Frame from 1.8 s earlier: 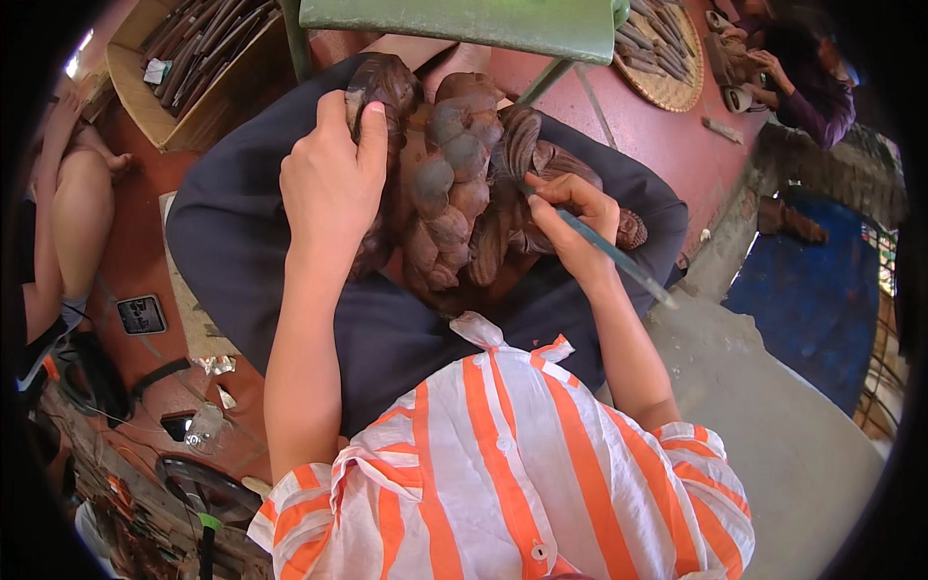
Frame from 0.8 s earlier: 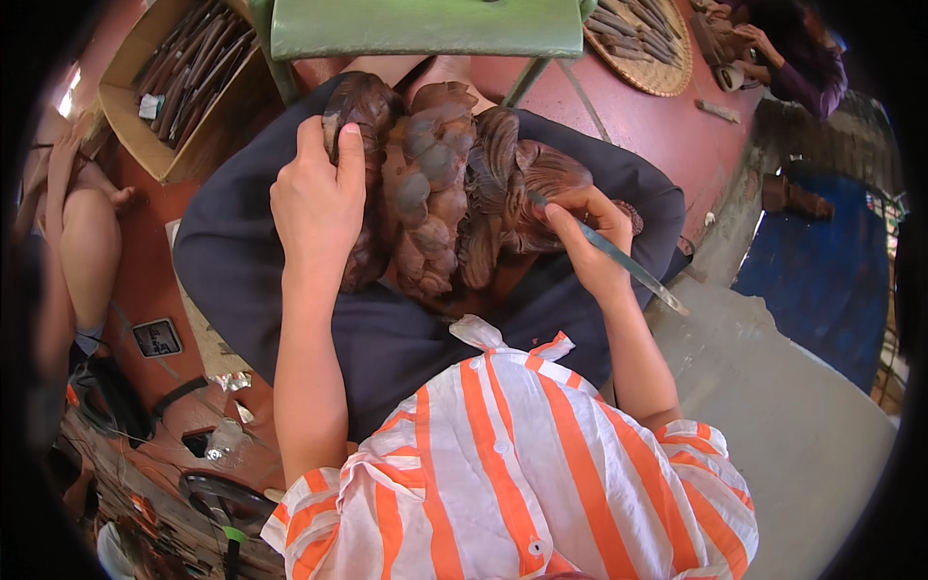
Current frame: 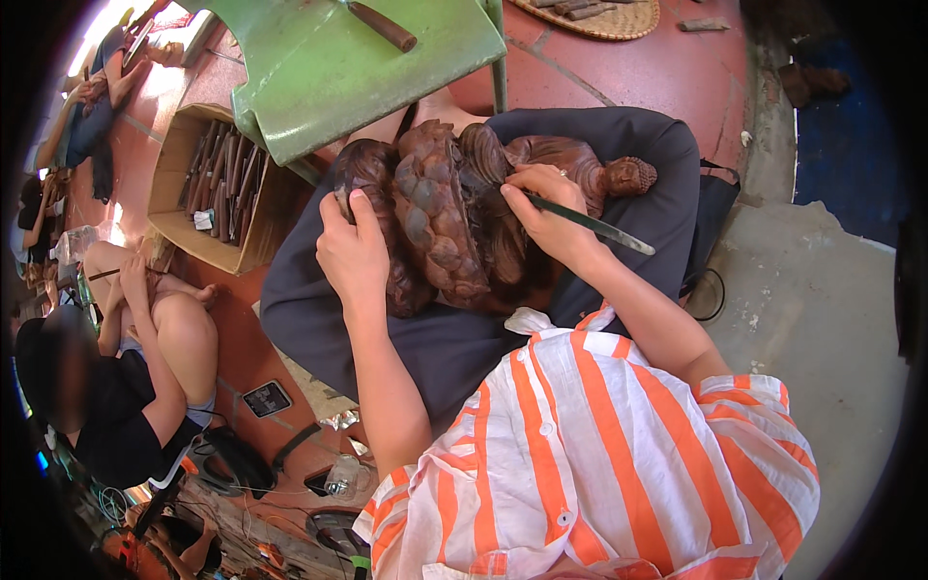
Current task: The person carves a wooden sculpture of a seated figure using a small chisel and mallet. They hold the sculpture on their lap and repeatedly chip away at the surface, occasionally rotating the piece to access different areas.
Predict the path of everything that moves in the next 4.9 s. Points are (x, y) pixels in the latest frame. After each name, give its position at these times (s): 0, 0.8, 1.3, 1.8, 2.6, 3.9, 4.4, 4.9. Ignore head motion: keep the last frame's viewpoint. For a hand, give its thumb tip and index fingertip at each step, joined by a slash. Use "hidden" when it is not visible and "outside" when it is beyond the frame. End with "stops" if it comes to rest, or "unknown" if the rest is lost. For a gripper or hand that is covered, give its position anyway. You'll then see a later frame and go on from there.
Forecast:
long flat metal carving blade: (583, 220) (585, 209) (587, 198) (586, 188) (587, 194) (587, 196) (582, 184) (593, 188)
right hand: (509, 189)/(512, 186) (519, 190)/(515, 184) (520, 190)/(513, 185) (522, 188)/(513, 183) (525, 189)/(514, 183) (522, 192)/(514, 186) (518, 185)/(509, 183) (531, 186)/(520, 188)

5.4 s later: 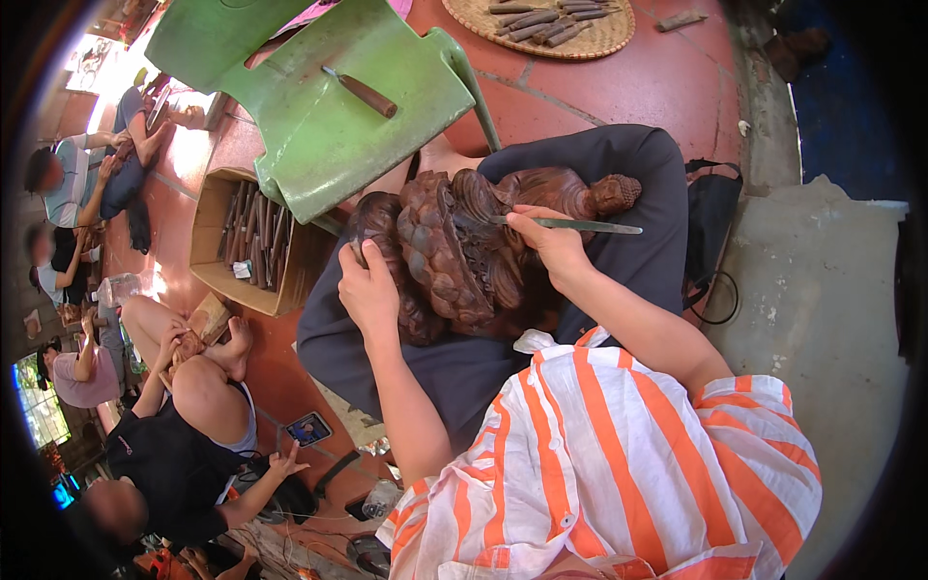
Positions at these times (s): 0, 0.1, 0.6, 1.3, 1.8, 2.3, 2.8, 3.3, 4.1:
long flat metal carving blade: (571, 223) (572, 224) (578, 219) (571, 153) (495, 136) (476, 119) (474, 140) (455, 123) (469, 125)
right hand: (511, 219)/(513, 215) (512, 218)/(514, 214) (523, 216)/(526, 223) (519, 195)/(521, 189) (485, 201)/(487, 189) (472, 180)/(477, 171) (474, 196)/(476, 183) (460, 174)/(463, 165) (481, 194)/(484, 179)

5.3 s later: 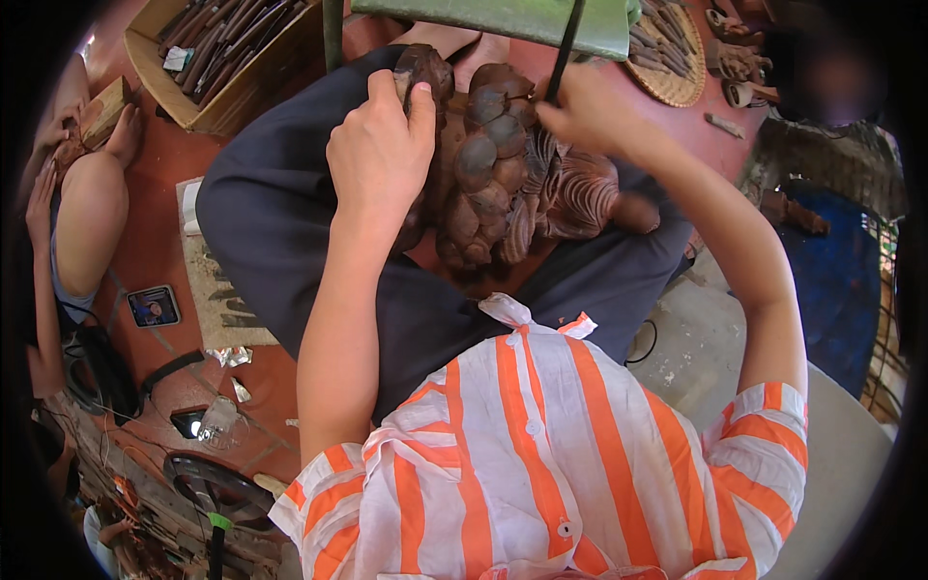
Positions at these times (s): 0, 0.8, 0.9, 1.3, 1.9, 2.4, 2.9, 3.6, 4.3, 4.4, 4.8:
long flat metal carving blade: (564, 52) (553, 65) (572, 46) (578, 44) (555, 68) (577, 44) (689, 212) (597, 83) (613, 45) (582, 67) (574, 61)
right hand: (540, 106)/(545, 100) (537, 120)/(548, 113) (544, 106)/(547, 98) (546, 107)/(545, 95) (533, 119)/(543, 109) (545, 99)/(550, 97) (643, 184)/(632, 180) (543, 124)/(545, 114) (555, 97)/(557, 92) (545, 110)/(550, 104) (542, 104)/(549, 101)

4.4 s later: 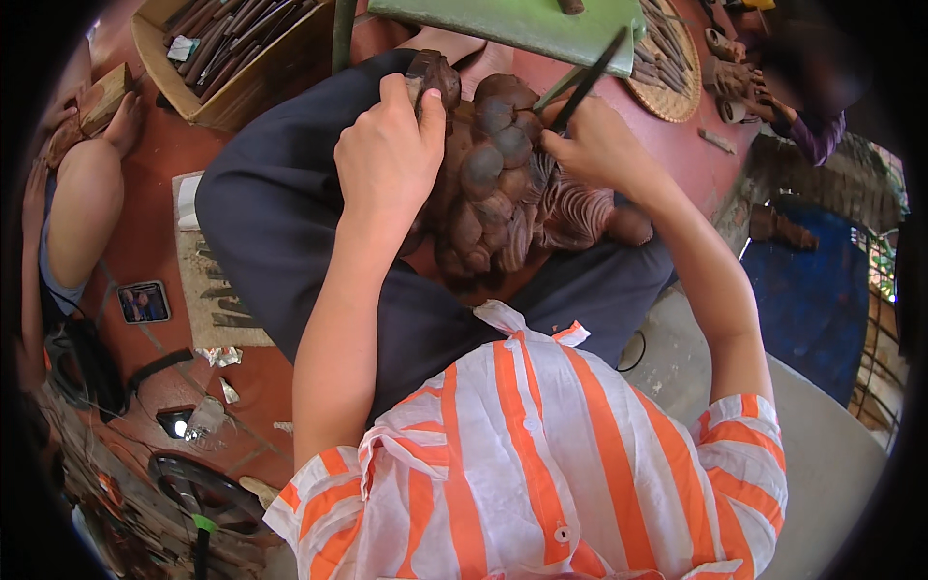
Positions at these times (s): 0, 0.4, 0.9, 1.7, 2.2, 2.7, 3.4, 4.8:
long flat metal carving blade: (587, 83) (580, 76) (614, 54) (599, 62) (627, 69) (658, 212) (655, 127) (645, 136)
right hand: (549, 123)/(554, 117) (546, 117)/(552, 114) (562, 102)/(567, 105) (557, 110)/(556, 109) (565, 109)/(571, 113) (623, 190)/(615, 193) (574, 124)/(572, 122) (569, 135)/(566, 128)

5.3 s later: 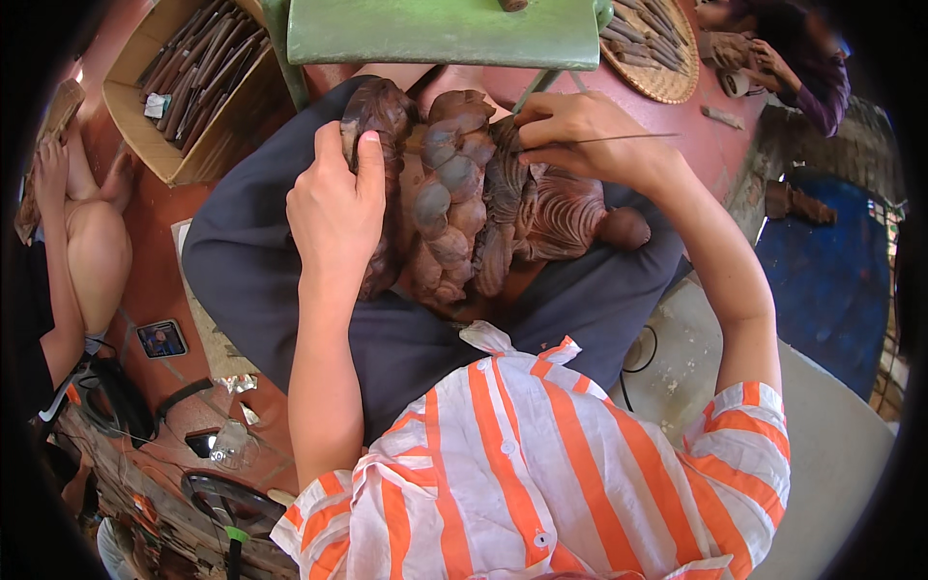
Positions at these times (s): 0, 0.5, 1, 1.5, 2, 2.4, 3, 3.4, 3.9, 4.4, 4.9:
dark wooden seated Buddha sculpture: (477, 202) (476, 203) (478, 203) (478, 205) (457, 194) (448, 193) (447, 190) (457, 194) (473, 213) stops
long flat metal carving blade: (605, 139) (615, 132) (643, 114) (616, 300) (588, 276) (620, 265) (621, 257) (608, 261) (590, 286) (586, 237) (591, 228)
left hand: (371, 133)/(345, 132) (369, 134)/(346, 135) (369, 134)/(348, 138) (370, 137)/(340, 134) (347, 123)/(319, 118) (332, 138)/(308, 131) (329, 158)/(303, 148) (336, 162)/(309, 155) (345, 170)/(321, 166) (354, 160)/(327, 162) (352, 162)/(326, 160)
right hand: (535, 156)/(530, 139) (535, 150)/(536, 136) (548, 127)/(545, 123) (553, 292)/(555, 296) (538, 276)/(536, 275) (583, 246)/(562, 244) (578, 243)/(560, 241) (559, 246)/(547, 245) (538, 240)/(541, 236) (527, 199)/(520, 198) (529, 199)/(522, 198)

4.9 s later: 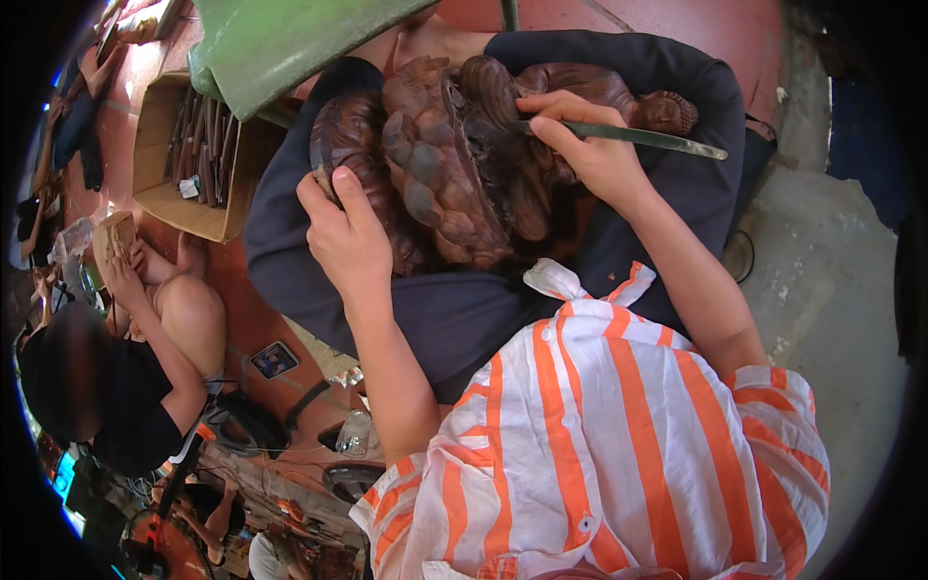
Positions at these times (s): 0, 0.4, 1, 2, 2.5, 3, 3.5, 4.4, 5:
long flat metal carving blade: (621, 133) (623, 129) (620, 128) (627, 125) (632, 127) (631, 145) (632, 164) (631, 122) (629, 113)

